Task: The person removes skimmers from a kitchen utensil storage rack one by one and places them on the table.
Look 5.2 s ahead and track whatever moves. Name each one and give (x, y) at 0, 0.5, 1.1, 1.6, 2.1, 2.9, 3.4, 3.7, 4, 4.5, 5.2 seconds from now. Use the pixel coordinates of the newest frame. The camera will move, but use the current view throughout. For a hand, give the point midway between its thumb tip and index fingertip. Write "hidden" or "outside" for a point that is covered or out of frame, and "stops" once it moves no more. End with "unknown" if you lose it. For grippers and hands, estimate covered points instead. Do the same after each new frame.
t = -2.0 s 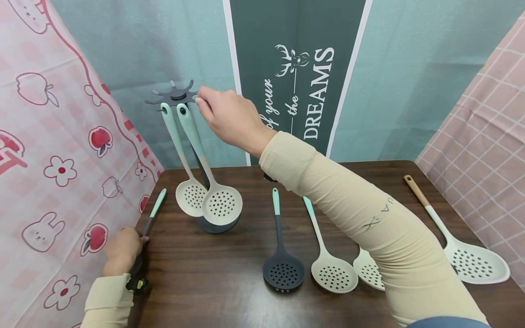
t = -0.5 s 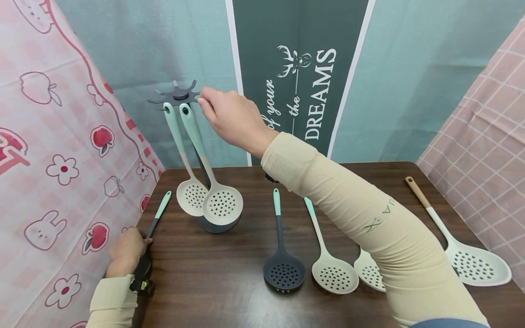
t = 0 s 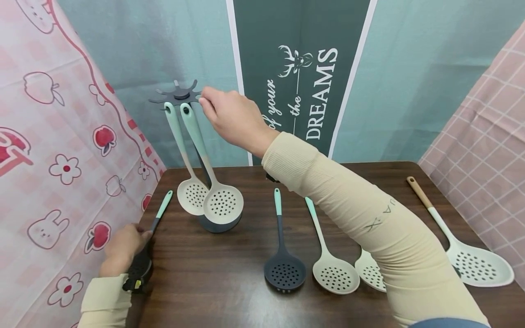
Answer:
dark gray skimmer with mint handle: (153, 231) (111, 275) stops
smaller cream skimmer with mint handle: (189, 169) (189, 169) (189, 169) (189, 169) (189, 169) (187, 168) (184, 169) (179, 169) (175, 169) (170, 173) (168, 176)
left hand: (148, 235) (149, 213) (154, 192) (173, 166) (188, 162) (194, 168) (190, 168) (185, 167) (181, 166) (176, 171) (173, 175)

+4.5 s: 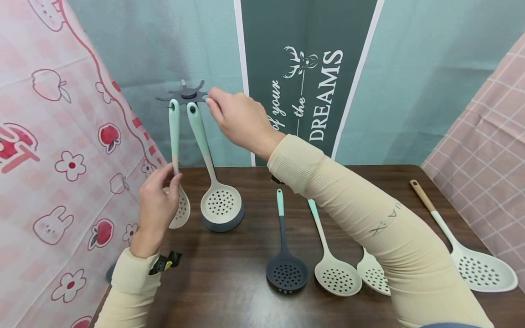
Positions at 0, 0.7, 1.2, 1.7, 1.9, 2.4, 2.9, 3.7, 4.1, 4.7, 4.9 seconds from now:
smaller cream skimmer with mint handle: (176, 171) (174, 174) (161, 183) (155, 194) (156, 202) (162, 212) (174, 225) (179, 235) (179, 238) (174, 243) (174, 243)
left hand: (180, 169) (178, 173) (164, 181) (159, 190) (160, 197) (166, 204) (180, 220) (182, 232) (182, 238) (177, 241) (177, 242)

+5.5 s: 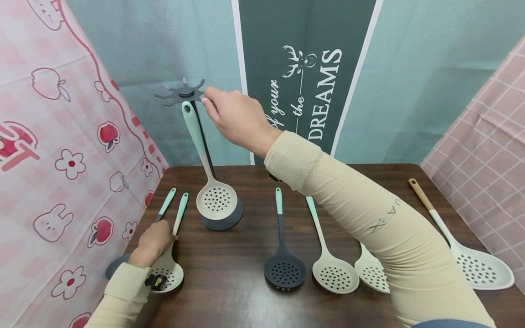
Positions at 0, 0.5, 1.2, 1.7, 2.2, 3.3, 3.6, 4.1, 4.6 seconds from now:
larger cream skimmer with mint handle: (208, 168) (208, 168) (208, 168) (208, 168) (206, 169) (205, 170) (205, 170) (202, 172) (198, 181)
left hand: (174, 240) (172, 218) (193, 177) (206, 170) (208, 166) (207, 160) (207, 158) (205, 162) (200, 171)

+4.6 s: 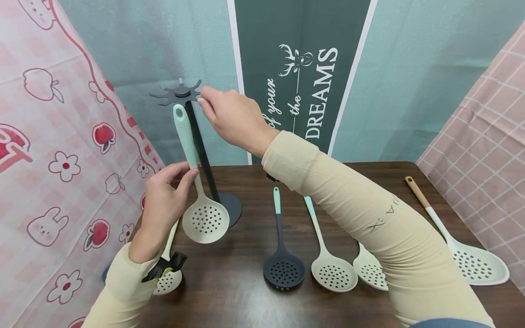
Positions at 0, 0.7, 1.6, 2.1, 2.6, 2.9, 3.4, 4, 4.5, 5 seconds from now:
larger cream skimmer with mint handle: (197, 180) (184, 199) (183, 219) (187, 227) (187, 237) (187, 239) (189, 243) (192, 246) (192, 247) hidden
left hand: (199, 170) (184, 183) (186, 192) (191, 202) (195, 215) (193, 219) (197, 225) (200, 228) (201, 231) unknown

